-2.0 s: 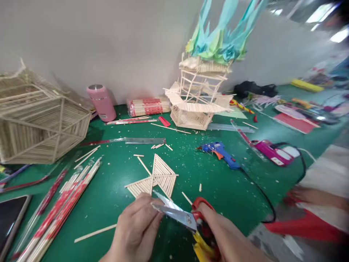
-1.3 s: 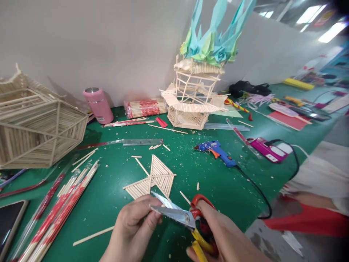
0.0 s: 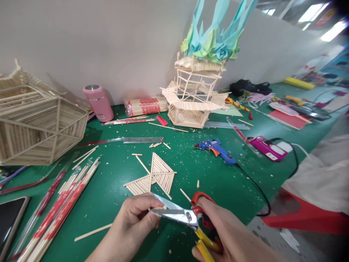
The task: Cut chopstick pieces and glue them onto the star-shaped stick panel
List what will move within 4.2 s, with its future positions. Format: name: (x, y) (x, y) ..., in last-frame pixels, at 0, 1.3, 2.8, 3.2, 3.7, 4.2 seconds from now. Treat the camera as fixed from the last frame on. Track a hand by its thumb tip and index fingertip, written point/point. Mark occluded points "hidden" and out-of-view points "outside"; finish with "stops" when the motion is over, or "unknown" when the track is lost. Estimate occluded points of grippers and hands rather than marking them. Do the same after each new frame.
red and yellow scissors: (196, 223) (208, 207) (194, 200) (192, 200) (194, 199) (190, 213)
short trimmed chopstick piece: (151, 210) (165, 206) (173, 213) (170, 209) (153, 195) (155, 197)
left hand: (166, 209)/(169, 216) (166, 205)/(169, 216) (174, 210)/(175, 228) (171, 207)/(174, 217) (153, 194)/(156, 200) (156, 199)/(159, 199)
right hand: (201, 244)/(198, 222) (202, 216)/(205, 211) (172, 207)/(177, 204) (170, 205)/(176, 206) (185, 210)/(190, 201) (189, 230)/(191, 213)

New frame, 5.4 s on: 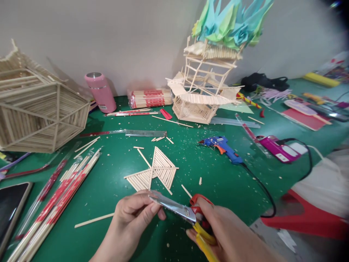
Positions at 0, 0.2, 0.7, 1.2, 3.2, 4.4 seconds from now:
red and yellow scissors: (196, 221) (201, 208) (218, 175) (216, 173) (211, 172) (211, 172)
blue hot glue gun: (221, 146) (221, 146) (221, 146) (221, 146) (209, 156) (193, 181)
short trimmed chopstick piece: (163, 201) (164, 203) (165, 201) (165, 202) (159, 210) (160, 209)
left hand: (160, 202)/(166, 218) (163, 202)/(169, 208) (162, 204)/(168, 202) (161, 206)/(168, 203) (152, 214)/(160, 209) (151, 214)/(157, 208)
right hand: (191, 227)/(196, 223) (193, 213)/(198, 208) (218, 179)/(222, 169) (219, 182)/(218, 171) (205, 169)/(210, 173) (190, 193)/(182, 180)

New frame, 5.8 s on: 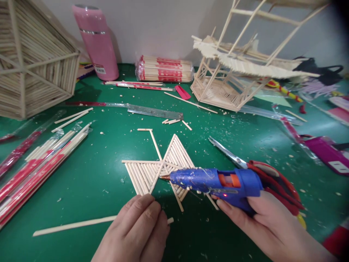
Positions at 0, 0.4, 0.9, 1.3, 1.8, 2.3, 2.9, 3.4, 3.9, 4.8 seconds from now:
blue hot glue gun: (225, 186) (225, 185) (225, 185) (226, 183) (229, 185) (236, 189) (236, 191) (253, 161) (263, 143) (291, 152)
left hand: (154, 228)/(163, 217) (153, 225)/(164, 218) (155, 226)/(165, 216) (155, 229)/(164, 220) (156, 225)/(165, 218) (154, 226)/(165, 217) (156, 226)/(165, 217) (157, 227)/(166, 216) (158, 227)/(168, 217) (157, 230)/(169, 222)
right hand: (220, 203)/(213, 189) (222, 205)/(214, 189) (222, 205)/(215, 190) (223, 204)/(216, 190) (226, 206)/(216, 190) (231, 208)/(220, 193) (232, 212)/(224, 197) unknown

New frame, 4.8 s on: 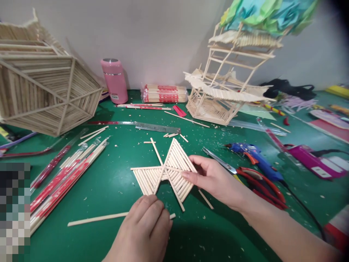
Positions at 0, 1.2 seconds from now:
star-shaped stick panel: (164, 168) (243, 92)
short trimmed chopstick piece: (172, 216) (118, 187)
long loose chopstick: (99, 218) (108, 189)
left hand: (163, 217)/(172, 214) (114, 192)/(117, 192)
right hand: (181, 174)/(180, 169) (268, 112)/(274, 100)

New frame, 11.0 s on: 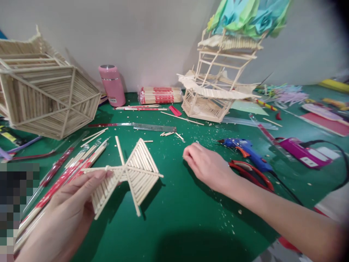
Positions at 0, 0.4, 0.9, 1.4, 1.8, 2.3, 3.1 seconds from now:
star-shaped stick panel: (124, 168) (158, 181) (157, 179) stops
short trimmed chopstick piece: hidden hidden (127, 200) (140, 210) (154, 190) stops
left hand: (114, 171)/(114, 171) (152, 180)/(155, 184) (123, 202)/(126, 202) (137, 209)/(143, 213) (149, 195)/(154, 197) (147, 195)/(153, 188) (145, 196)/(152, 195)
right hand: (187, 154)/(188, 160) (207, 148)/(207, 150) (219, 134)/(209, 131) (181, 189)/(172, 180) (164, 190)/(155, 187) (164, 189)/(163, 194) (164, 189)/(163, 196)

